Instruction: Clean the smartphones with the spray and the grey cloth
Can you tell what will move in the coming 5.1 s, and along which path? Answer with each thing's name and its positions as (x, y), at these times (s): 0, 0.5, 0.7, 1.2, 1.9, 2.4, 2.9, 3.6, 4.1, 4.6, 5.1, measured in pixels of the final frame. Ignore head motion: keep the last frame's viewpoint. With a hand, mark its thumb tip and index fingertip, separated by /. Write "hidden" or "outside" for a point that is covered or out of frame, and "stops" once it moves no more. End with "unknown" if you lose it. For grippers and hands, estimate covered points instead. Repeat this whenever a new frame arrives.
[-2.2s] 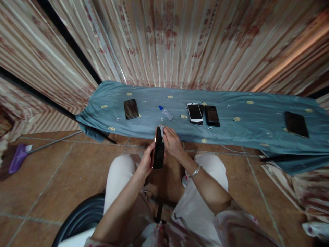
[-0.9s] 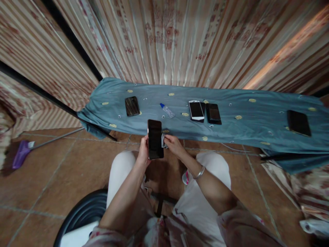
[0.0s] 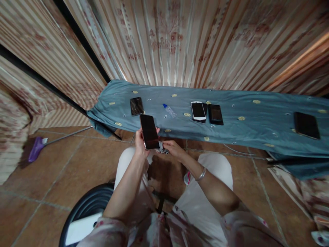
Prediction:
black smartphone with rose-gold edge: (150, 132) (156, 120) (156, 119) (153, 119) (153, 120) (154, 120) (160, 123) (164, 130) (165, 127) (169, 127) (166, 129)
small grey cloth: (162, 147) (167, 138) (167, 138) (166, 137) (165, 133) (161, 132) (164, 131) (167, 129) (172, 121) (180, 114) (164, 120)
left hand: (143, 127)/(152, 125) (150, 114)/(158, 114) (150, 113)/(155, 112) (153, 115)/(149, 112) (154, 118)/(151, 118) (158, 122)/(156, 120) (161, 131)/(161, 122) (170, 138)/(162, 124) (166, 139)/(159, 120) stops
right hand: (158, 145)/(158, 150) (165, 135)/(162, 136) (165, 136)/(162, 135) (163, 136)/(159, 135) (166, 134)/(162, 129) (161, 133)/(159, 131) (164, 130)/(162, 129) (167, 127)/(166, 127) (172, 117)/(172, 122) (180, 112)/(177, 115) (164, 128)/(160, 125)

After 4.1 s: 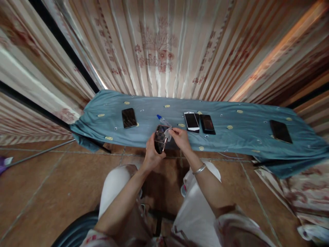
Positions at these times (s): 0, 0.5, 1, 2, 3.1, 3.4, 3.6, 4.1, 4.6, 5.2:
small grey cloth: (168, 134) (175, 126) (160, 133) (163, 135) (163, 133) (164, 136) (163, 138) (166, 134) (169, 131) (167, 130)
left hand: (162, 152)/(155, 133) (163, 154)/(160, 133) (165, 152)/(157, 132) (156, 150)/(150, 129) (160, 153)/(157, 132) (157, 151)/(153, 130) (158, 151)/(153, 130) (163, 154)/(159, 133) (160, 152)/(156, 131) (163, 149)/(156, 135)
right hand: (168, 129)/(168, 134) (175, 125)/(172, 126) (161, 141)/(156, 138) (167, 138)/(161, 134) (167, 136)/(162, 131) (168, 139)/(162, 134) (166, 141)/(160, 137) (160, 142)/(155, 137) (171, 132)/(166, 128) (172, 134)/(166, 126)

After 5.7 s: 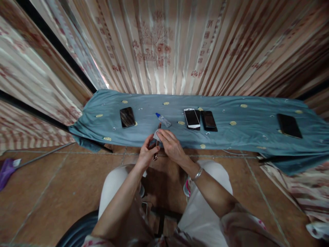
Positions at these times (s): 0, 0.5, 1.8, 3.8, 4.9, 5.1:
black smartphone with rose-gold edge: (157, 143) (162, 145) (159, 139) (153, 146) (146, 138) (144, 137)
small grey cloth: (157, 135) (167, 127) (168, 137) (162, 144) (168, 141) (167, 143)
left hand: (159, 146)/(154, 134) (165, 151)/(159, 138) (156, 143)/(158, 134) (148, 142)/(153, 136) (149, 144)/(143, 130) (149, 143)/(139, 129)
right hand: (163, 140)/(155, 133) (168, 128)/(164, 123) (163, 135)/(165, 137) (157, 143)/(156, 146) (163, 138)/(163, 141) (163, 141)/(161, 141)

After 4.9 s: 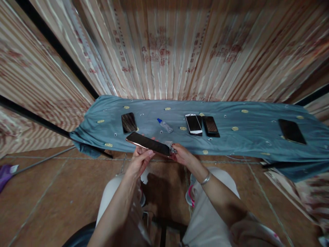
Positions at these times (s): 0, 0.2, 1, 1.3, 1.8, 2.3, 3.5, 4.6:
black smartphone with rose-gold edge: (149, 144) (146, 143) (144, 141) (142, 141) (143, 141) (138, 140) (142, 141) (150, 141)
small grey cloth: (170, 148) (169, 149) (165, 149) (162, 146) (157, 148) (159, 146) (161, 144) (162, 143)
left hand: (152, 151)/(145, 136) (152, 150)/(142, 135) (152, 147)/(136, 133) (150, 145)/(135, 134) (155, 147)/(138, 135) (147, 145)/(132, 134) (144, 141)/(146, 139) (146, 141)/(152, 140)
right hand: (165, 144)/(165, 147) (165, 147)/(163, 147) (163, 144)/(161, 151) (164, 148)/(161, 148) (159, 150)/(154, 143) (161, 148)/(156, 142) (165, 146)/(157, 145) (163, 143)/(162, 149)

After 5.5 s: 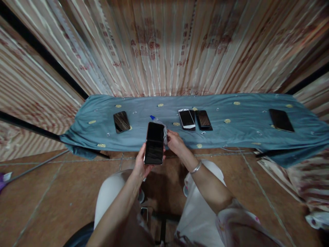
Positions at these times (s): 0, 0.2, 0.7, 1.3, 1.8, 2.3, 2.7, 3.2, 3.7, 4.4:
black smartphone with rose-gold edge: (154, 143) (155, 144) (160, 149) (155, 157) (162, 152) (158, 147) (154, 142) (152, 142) (148, 140) (146, 139)
small grey cloth: (166, 135) (167, 131) (166, 129) (154, 144) (166, 128) (170, 131) (164, 139) (160, 140) (158, 145) (158, 151)
left hand: (146, 143)/(158, 143) (148, 143)/(159, 144) (156, 146)/(162, 149) (155, 145)/(159, 149) (160, 148)/(163, 154) (153, 145)/(160, 146) (147, 142)/(156, 141) (143, 140)/(150, 142) (140, 139)/(145, 142) (138, 138)/(147, 135)
right hand: (163, 129)/(164, 134) (165, 128)/(166, 132) (166, 128)/(161, 127) (156, 144)/(151, 142) (168, 128)/(163, 130) (169, 129)/(170, 130) (161, 135)/(163, 139) (160, 140)/(157, 143) (158, 144)/(156, 148) (154, 148)/(156, 151)

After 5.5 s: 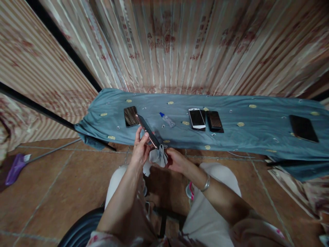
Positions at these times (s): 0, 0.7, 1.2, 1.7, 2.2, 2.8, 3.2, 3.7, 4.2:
black smartphone with rose-gold edge: (148, 132) (162, 142) (160, 142) (159, 141) (158, 140) (165, 148) (163, 144) (163, 145) (163, 146)
small grey cloth: (158, 156) (161, 132) (157, 138) (153, 151) (170, 136) (166, 128) (172, 125) (168, 129) (161, 135)
left hand: (149, 132)/(144, 125) (160, 138)/(161, 134) (149, 135)/(162, 137) unknown
right hand: (158, 150)/(159, 153) (166, 135)/(158, 129) (162, 144)/(153, 139) (158, 157)/(148, 155) (173, 138)/(166, 133) (171, 132)/(165, 125) (174, 127)/(170, 128) (172, 132)/(167, 124) (166, 140)/(159, 131)

